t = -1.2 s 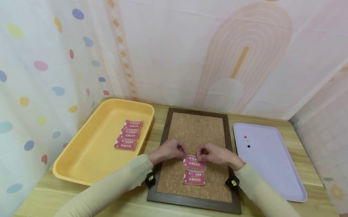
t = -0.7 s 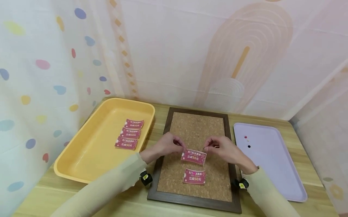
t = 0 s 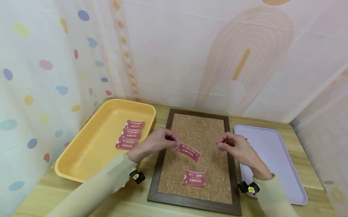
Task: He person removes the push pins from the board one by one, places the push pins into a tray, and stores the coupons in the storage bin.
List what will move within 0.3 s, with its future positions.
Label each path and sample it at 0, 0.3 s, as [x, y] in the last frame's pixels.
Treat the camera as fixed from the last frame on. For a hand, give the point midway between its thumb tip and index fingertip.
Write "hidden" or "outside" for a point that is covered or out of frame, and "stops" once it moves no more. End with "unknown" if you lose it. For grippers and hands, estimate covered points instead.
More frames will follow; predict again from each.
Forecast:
pink coupon: [188, 152] [181, 146]
blue push pin: [217, 143] [225, 142]
left hand: [171, 144] [162, 138]
right hand: [209, 144] [217, 143]

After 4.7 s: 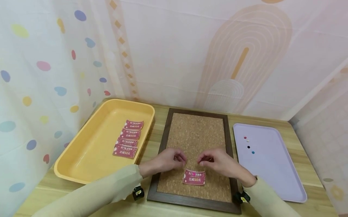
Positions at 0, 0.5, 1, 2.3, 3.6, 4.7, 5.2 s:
pink coupon: [194, 178] [194, 178] [194, 178] [194, 178] [179, 156] [130, 142] [128, 145]
pink push pin: [194, 174] [194, 174] [194, 174] [195, 174] [230, 146] [252, 145] [258, 147]
left hand: [177, 163] [178, 169] [178, 169] [177, 170] [165, 148] [120, 136] [115, 139]
right hand: [190, 163] [186, 171] [186, 173] [189, 174] [222, 146] [244, 145] [248, 146]

